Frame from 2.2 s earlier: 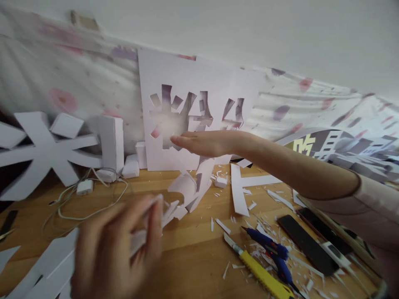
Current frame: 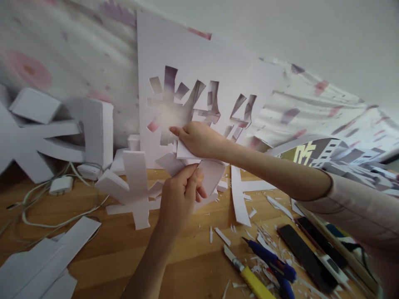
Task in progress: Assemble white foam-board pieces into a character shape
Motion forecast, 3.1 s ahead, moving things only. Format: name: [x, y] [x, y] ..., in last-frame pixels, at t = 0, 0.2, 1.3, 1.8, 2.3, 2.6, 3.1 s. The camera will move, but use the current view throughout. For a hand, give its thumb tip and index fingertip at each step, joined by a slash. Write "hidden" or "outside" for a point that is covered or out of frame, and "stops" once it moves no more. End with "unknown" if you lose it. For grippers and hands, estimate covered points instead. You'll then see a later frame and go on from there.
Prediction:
white foam-board character cutout: [167, 188] [164, 188] [172, 186] [174, 177] [184, 166] [186, 166] [189, 168]
bent white foam-board strip: hidden [188, 152] [194, 154] [193, 152] [204, 143] [206, 150] [210, 153]
left hand: [201, 169]/[204, 180] [201, 169]/[204, 181] [208, 169]/[211, 180] [207, 168]/[209, 177] [206, 163]/[205, 173] [210, 167]/[210, 179] [218, 171]/[221, 173]

